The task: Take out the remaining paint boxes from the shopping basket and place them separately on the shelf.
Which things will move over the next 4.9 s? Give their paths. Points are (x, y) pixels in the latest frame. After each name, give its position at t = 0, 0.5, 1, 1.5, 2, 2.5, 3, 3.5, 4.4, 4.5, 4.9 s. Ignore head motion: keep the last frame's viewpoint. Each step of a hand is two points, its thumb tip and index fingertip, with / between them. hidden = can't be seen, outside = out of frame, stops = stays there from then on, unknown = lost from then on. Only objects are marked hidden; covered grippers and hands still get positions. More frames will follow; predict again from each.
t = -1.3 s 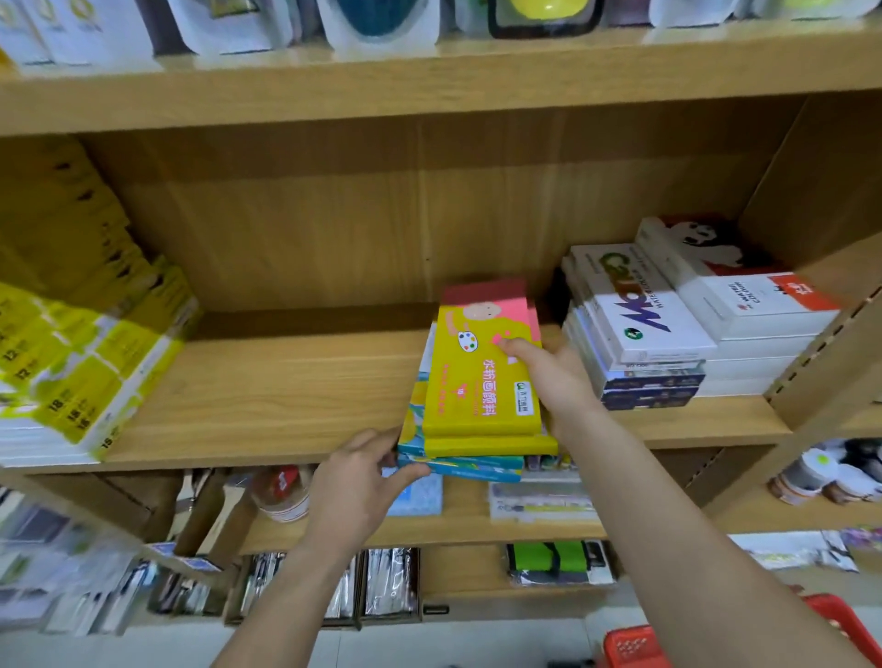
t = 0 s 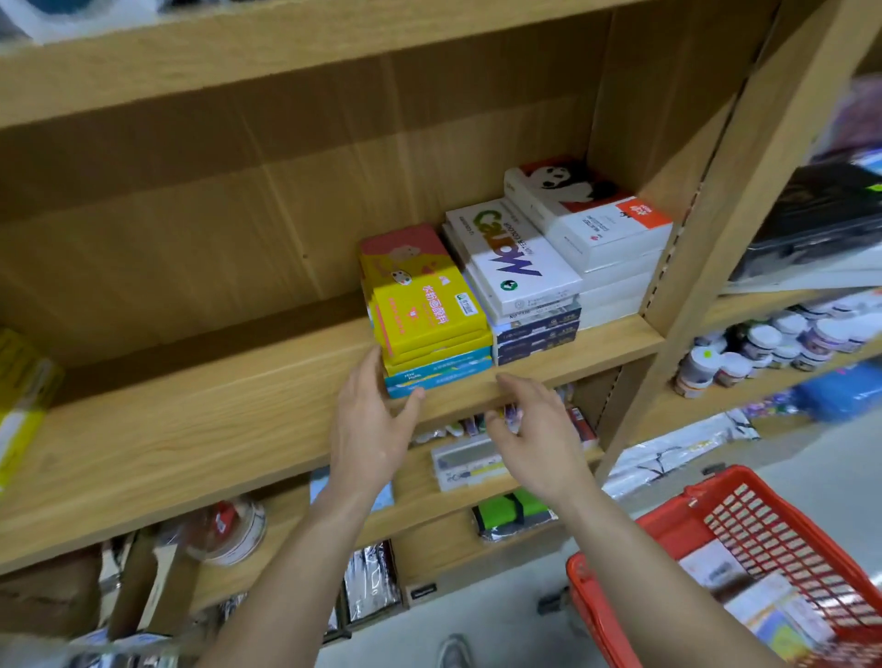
stack of long white paint boxes with colorful landscape art: (776, 617) (776, 617) (776, 617) (781, 631) (798, 583) (732, 506) (705, 490) (714, 483) outside outside (114, 600)
flat square paint box with orange and green abstract art: (712, 566) (712, 566) (712, 566) (712, 566) (712, 566) (712, 566) (706, 581) (743, 558) (784, 561) (716, 551) (497, 540)
left hand: (420, 387)/(388, 346) (653, 577)/(640, 552) (715, 622)/(693, 587) (734, 647)/(708, 605) (727, 598)/(729, 548) (655, 521)/(657, 476) (633, 514)/(636, 476) (647, 512)/(646, 471) (555, 621)/(495, 516) (472, 639)/(411, 539) (223, 502)/(182, 472)
right hand: (487, 411)/(497, 374) (814, 653)/(836, 654) outside outside outside (691, 624)/(737, 662) (688, 607)/(720, 648) (732, 590)/(760, 601) (789, 595)/(847, 586) (737, 585)/(781, 572) (525, 577)/(554, 557)

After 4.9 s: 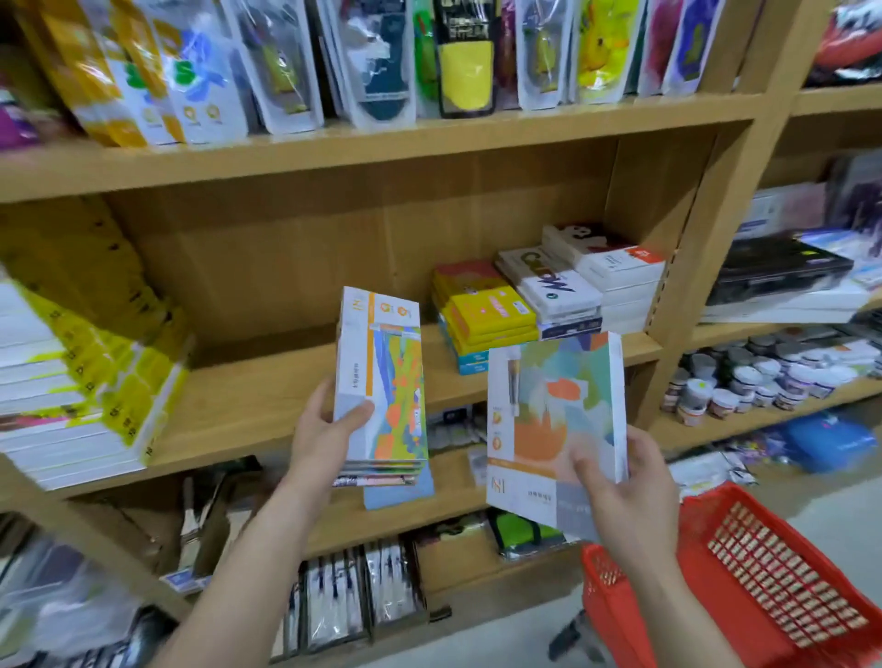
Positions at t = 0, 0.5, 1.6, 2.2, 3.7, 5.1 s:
stack of long white paint boxes with colorful landscape art: (379, 386) (396, 324) (356, 304) (356, 304) (356, 304) (395, 314)
flat square paint box with orange and green abstract art: (555, 431) (527, 391) (383, 384) (268, 390) (262, 395) (267, 359)
left hand: (371, 402)/(350, 378) (396, 329)/(395, 335) (311, 419)/(308, 401) (247, 441)/(238, 413) (288, 449)/(280, 417) (397, 347)/(380, 326)
right hand: (575, 452)/(594, 437) (552, 415)/(571, 394) (425, 407)/(433, 380) (302, 363)/(314, 362) (306, 362)/(308, 349) (425, 375)/(424, 341)

